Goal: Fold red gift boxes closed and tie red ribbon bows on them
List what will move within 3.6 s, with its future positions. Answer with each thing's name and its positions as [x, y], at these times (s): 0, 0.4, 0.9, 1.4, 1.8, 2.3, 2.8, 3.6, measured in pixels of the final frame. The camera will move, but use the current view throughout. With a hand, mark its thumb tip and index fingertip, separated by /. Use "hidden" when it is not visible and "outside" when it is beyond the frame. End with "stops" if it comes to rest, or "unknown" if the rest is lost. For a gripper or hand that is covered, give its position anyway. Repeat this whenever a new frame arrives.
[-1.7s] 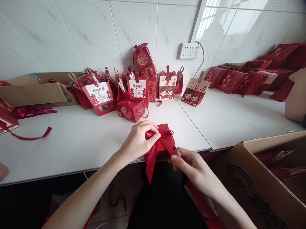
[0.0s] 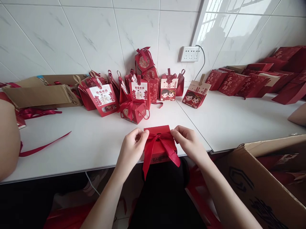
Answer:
red gift box with ribbon bow: [160, 143] [159, 144] [162, 146] [164, 145] [167, 142] [176, 153] [185, 144] [252, 137]
left hand: [148, 130]/[140, 143] [146, 135]/[140, 148] [148, 135]/[140, 148] [151, 135]/[148, 142] [168, 157]/[170, 162] [187, 187]/[201, 193] [199, 174]/[215, 180] [280, 176]/outside
right hand: [170, 129]/[177, 140] [172, 131]/[176, 142] [174, 132]/[179, 142] [170, 163]/[173, 127] [170, 158]/[187, 124] [175, 168]/[208, 131] [183, 159]/[220, 124] [240, 156]/outside

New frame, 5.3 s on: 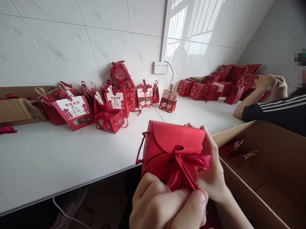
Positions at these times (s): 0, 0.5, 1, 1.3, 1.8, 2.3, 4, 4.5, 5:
red gift box with ribbon bow: [172, 153] [181, 150] [183, 141] [175, 144] [165, 148] [171, 154] [180, 158] [207, 143] [258, 156]
right hand: [174, 167]/[205, 128] [182, 163]/[211, 129] [185, 157]/[204, 126] [176, 159]/[192, 127] [168, 163]/[181, 130] [173, 165]/[194, 133] [181, 170]/[208, 132] [217, 162]/[230, 129] [302, 165]/[259, 157]

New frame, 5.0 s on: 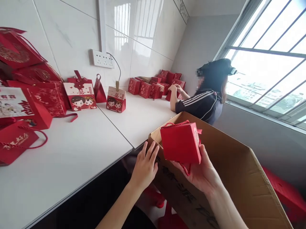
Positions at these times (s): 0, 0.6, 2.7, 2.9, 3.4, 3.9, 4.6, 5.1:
red gift box with ribbon bow: [181, 143] [191, 151] hidden hidden hidden hidden hidden hidden
red gift box with bow and gold emblem: [15, 142] [15, 142] [15, 142] [15, 142] [25, 146] [45, 134] [34, 143] [30, 143]
left hand: [153, 161]/[159, 147] [194, 158]/[179, 132] [33, 132]/[31, 116] outside outside [38, 146]/[1, 127] outside outside
right hand: [198, 143]/[182, 143] [203, 150]/[188, 153] [144, 140]/[143, 135] [93, 160]/[95, 158] [24, 126]/[39, 140] [47, 128]/[61, 131] [37, 130]/[53, 134] [36, 122]/[50, 134]

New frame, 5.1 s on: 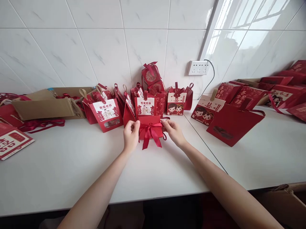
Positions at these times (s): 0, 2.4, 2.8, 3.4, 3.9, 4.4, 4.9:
right hand: [162, 119]/[163, 128] [145, 152]/[150, 158] [161, 123]/[169, 130] [161, 121]/[166, 129] [163, 125]/[169, 131] [163, 124]/[169, 131] [165, 122]/[169, 130]

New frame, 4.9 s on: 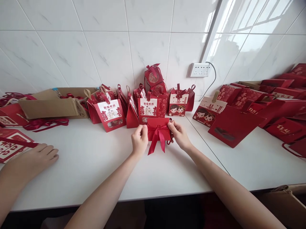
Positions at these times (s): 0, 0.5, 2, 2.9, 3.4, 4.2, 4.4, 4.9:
red gift box with bow and gold emblem: [158, 130] [157, 130] [160, 126] [163, 127] [163, 127] [163, 126] [163, 126] [166, 119]
left hand: [146, 125]/[142, 136] [146, 124]/[141, 135] [165, 139]/[164, 139] [168, 146]/[168, 144] [167, 146]/[167, 144] [168, 146]/[167, 145] [168, 145]/[168, 145] [156, 133]/[146, 121]
right hand: [168, 122]/[172, 130] [169, 121]/[171, 130] [159, 143]/[173, 112] [161, 142]/[181, 113] [161, 142]/[181, 114] [161, 142]/[182, 114] [161, 142]/[182, 115] [179, 114]/[166, 116]

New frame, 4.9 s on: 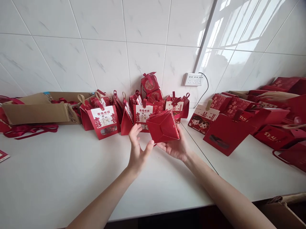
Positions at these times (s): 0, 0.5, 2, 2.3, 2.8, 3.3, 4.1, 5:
red gift box with bow and gold emblem: [163, 127] [161, 132] [137, 149] [106, 157] [66, 159] [65, 147] stops
plain red gift box with window: [228, 135] [228, 135] [228, 135] [228, 135] [228, 135] [228, 135] [207, 125] [152, 149]
left hand: [153, 143]/[143, 129] [158, 141]/[145, 125] [167, 165]/[168, 155] [144, 177]/[148, 171] [97, 167]/[100, 161] [178, 206]/[178, 199] [157, 144]/[157, 143] [149, 134]/[148, 131]
right hand: [176, 122]/[163, 124] [166, 130]/[153, 134] [142, 152]/[149, 132] [117, 161]/[126, 136] [83, 168]/[91, 139] [88, 176]/[94, 144] [216, 118]/[218, 116] [157, 135]/[158, 138]

